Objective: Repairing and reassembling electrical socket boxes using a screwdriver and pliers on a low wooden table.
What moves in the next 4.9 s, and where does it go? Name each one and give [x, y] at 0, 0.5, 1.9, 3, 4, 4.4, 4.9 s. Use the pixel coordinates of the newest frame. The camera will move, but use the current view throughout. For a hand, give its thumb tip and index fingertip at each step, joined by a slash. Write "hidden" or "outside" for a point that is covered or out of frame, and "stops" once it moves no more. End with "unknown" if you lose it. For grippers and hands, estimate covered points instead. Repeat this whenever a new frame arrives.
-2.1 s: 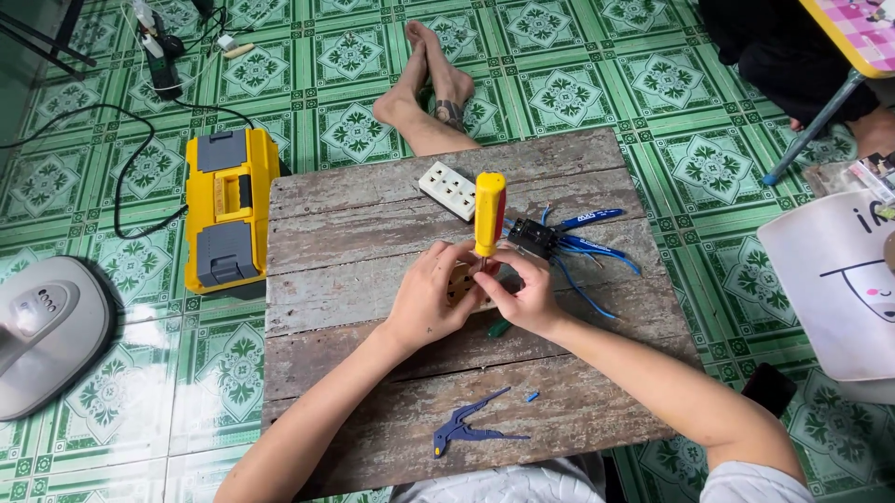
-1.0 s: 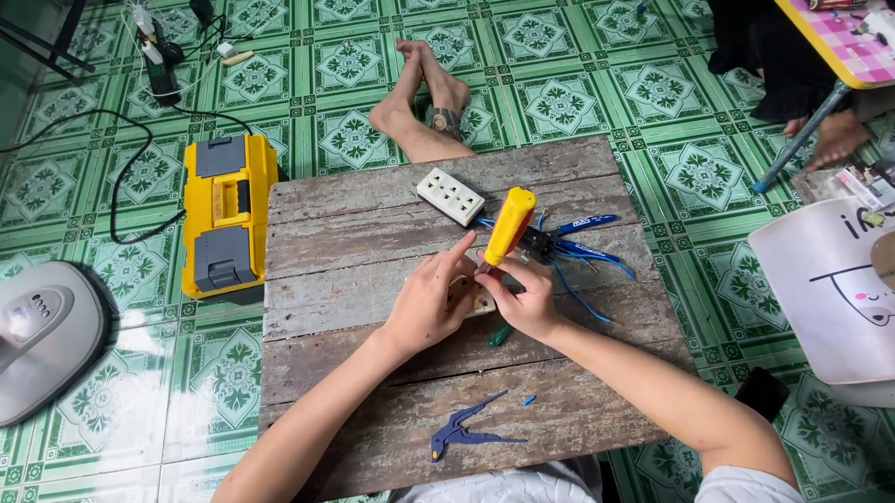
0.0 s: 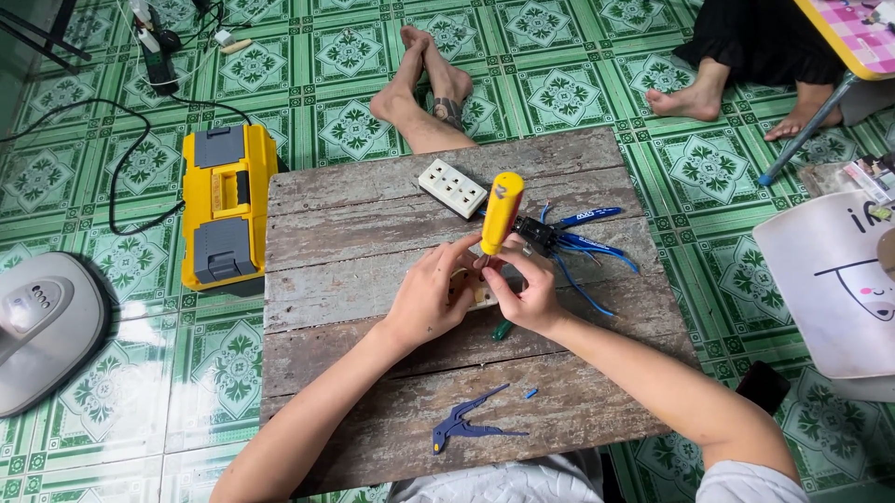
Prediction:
left hand: [470, 289]/[477, 233] [468, 289]/[476, 234] [479, 293]/[478, 237] [492, 309]/[477, 237] stops

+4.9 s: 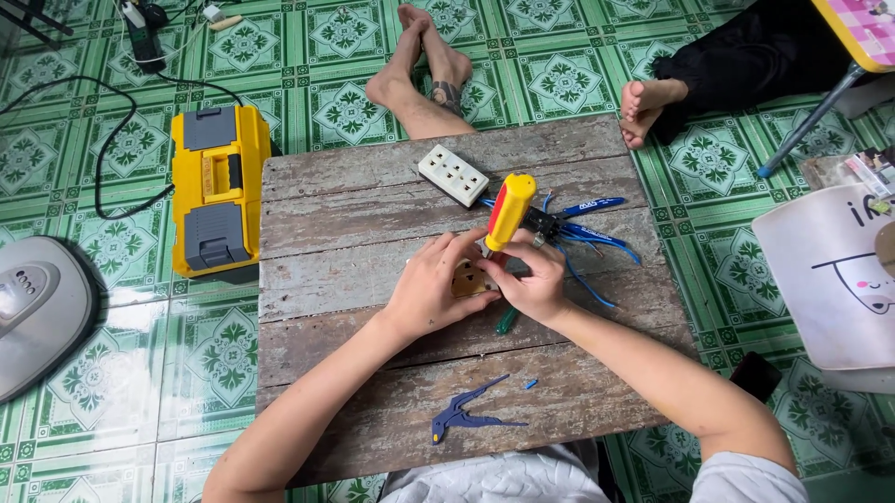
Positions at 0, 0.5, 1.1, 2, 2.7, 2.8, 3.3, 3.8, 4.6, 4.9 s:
yellow and red screwdriver: [508, 217] [508, 210] [497, 207] [484, 260] [488, 237] [491, 238] [522, 220] [520, 213] [459, 213] [435, 199]
socket box with yellow faceplate: [470, 281] [470, 280] [468, 279] [466, 283] [466, 281] [465, 282] [468, 272] [470, 269] [441, 272] [439, 275]
left hand: [492, 299]/[484, 229] [493, 297]/[484, 227] [494, 300]/[482, 227] [486, 299]/[481, 232] [487, 300]/[480, 238] [486, 299]/[480, 236] [487, 301]/[457, 245] [483, 295]/[459, 244] [439, 301]/[421, 232] [443, 309]/[426, 239]
right hand: [482, 261]/[494, 245] [482, 261]/[491, 241] [484, 259]/[490, 243] [476, 270]/[483, 261] [482, 265]/[483, 255] [481, 268]/[482, 253] [490, 256]/[485, 244] [490, 252]/[494, 236] [430, 256]/[429, 245] [423, 256]/[420, 241]

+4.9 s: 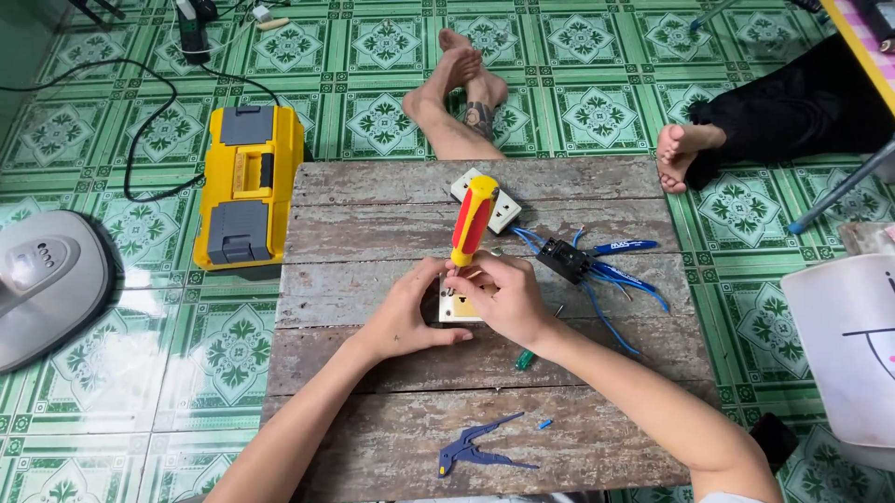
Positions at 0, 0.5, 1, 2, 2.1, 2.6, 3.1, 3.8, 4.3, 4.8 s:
yellow and red screwdriver: [471, 224] [457, 238] [464, 252] [450, 241] [450, 246] [450, 239] [436, 242] [425, 252] [438, 248] [438, 252]
left hand: [466, 335]/[456, 263] [448, 307]/[438, 251] [458, 254]/[487, 221] [436, 232]/[491, 204] [447, 241]/[483, 209] [448, 228]/[476, 197] [468, 229]/[437, 201] [452, 256]/[445, 214] [457, 264]/[448, 215] [470, 260]/[431, 215]
right hand: [452, 280]/[451, 264] [452, 287]/[446, 272] [450, 287]/[444, 273] [447, 289]/[436, 270] [446, 289]/[438, 276] [444, 289]/[437, 278] [443, 291]/[447, 288] stops

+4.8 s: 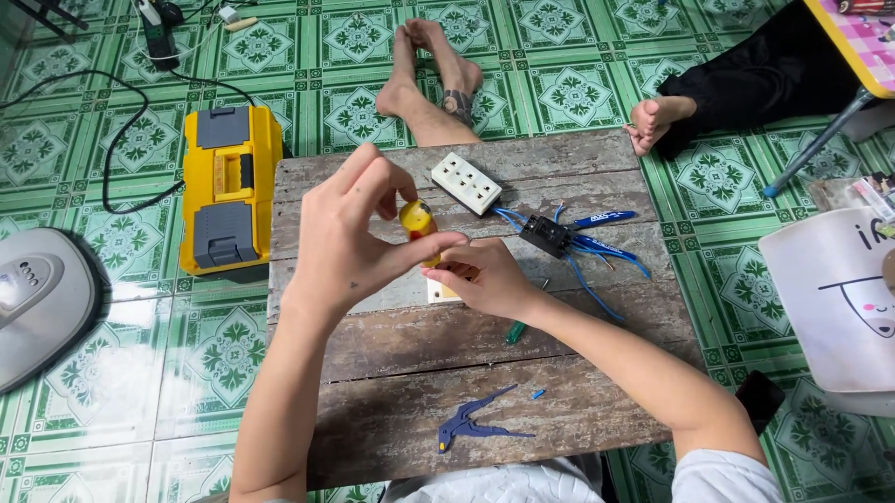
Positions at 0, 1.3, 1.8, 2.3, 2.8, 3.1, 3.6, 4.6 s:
yellow and red screwdriver: [421, 232] [427, 218] [442, 223] [449, 213] [530, 213] [801, 284] [697, 280] [662, 294]
socket box with yellow faceplate: [449, 285] [449, 285] [448, 283] [452, 291] [446, 286] [445, 280] [413, 314] [413, 314]
left hand: [452, 234]/[410, 193] [435, 279]/[412, 185] [449, 308]/[446, 241] [461, 310]/[454, 248] [463, 313]/[457, 250] [445, 318]/[443, 245] [517, 389]/[527, 374] outside
right hand: [429, 276]/[430, 274] [432, 270]/[429, 258] [434, 270]/[429, 251] [439, 274]/[436, 254] [541, 286]/[542, 271] [774, 301]/[777, 290] [704, 342]/[698, 338] [674, 369]/[688, 369]

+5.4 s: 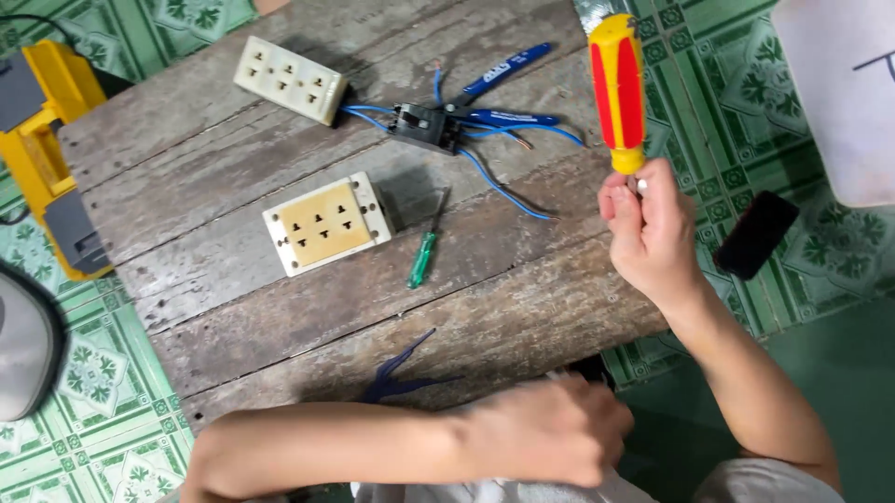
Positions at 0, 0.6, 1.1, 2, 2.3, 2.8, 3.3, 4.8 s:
yellow and red screwdriver: [618, 101] [657, 4] outside [266, 23] [280, 78] [263, 62] [280, 72] [298, 6]
socket box with yellow faceplate: [326, 225] [326, 225] [364, 136] [343, 148] stops
left hand: [583, 454]/[579, 437] [398, 168]/[397, 122] [342, 188]/[282, 76] [334, 196]/[283, 112] [334, 192]/[286, 118] [337, 191]/[292, 114] [338, 192]/[280, 103] [355, 180]/[297, 114]
right hand: [617, 186]/[623, 191] [647, 97]/[649, 102] [529, 85]/[524, 109] [284, 125]/[276, 111] [289, 144]/[284, 121] [284, 142]/[269, 122] [287, 143]/[267, 115] [294, 121]/[286, 110]

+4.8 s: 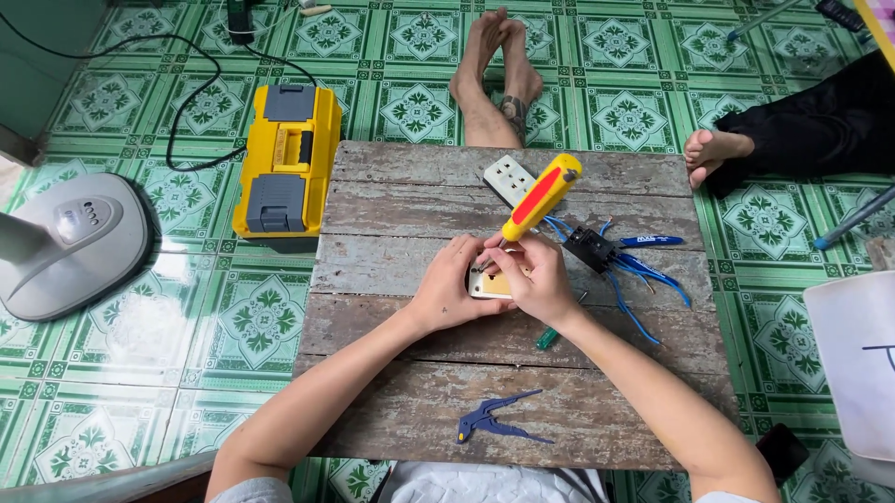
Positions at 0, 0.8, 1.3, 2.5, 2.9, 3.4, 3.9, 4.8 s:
yellow and red screwdriver: [537, 201] [512, 219] [456, 206] [637, 184] [671, 205] [648, 202] [569, 221] [531, 250]
socket box with yellow faceplate: [492, 281] [489, 283] [488, 282] [514, 272] [520, 271] [527, 284] [525, 291] [517, 296]
left hand: [506, 305]/[492, 249] [503, 306]/[494, 245] [500, 302]/[491, 239] [507, 304]/[502, 227] [519, 298]/[520, 236] [525, 314]/[515, 240] [530, 322]/[520, 236] [527, 321]/[518, 233]
right hand: [492, 253]/[489, 244] [480, 266]/[481, 248] [476, 264]/[477, 248] [592, 263]/[583, 251] [615, 259]/[611, 255] [602, 263]/[597, 257] [529, 271]/[529, 261] [506, 280]/[513, 266]

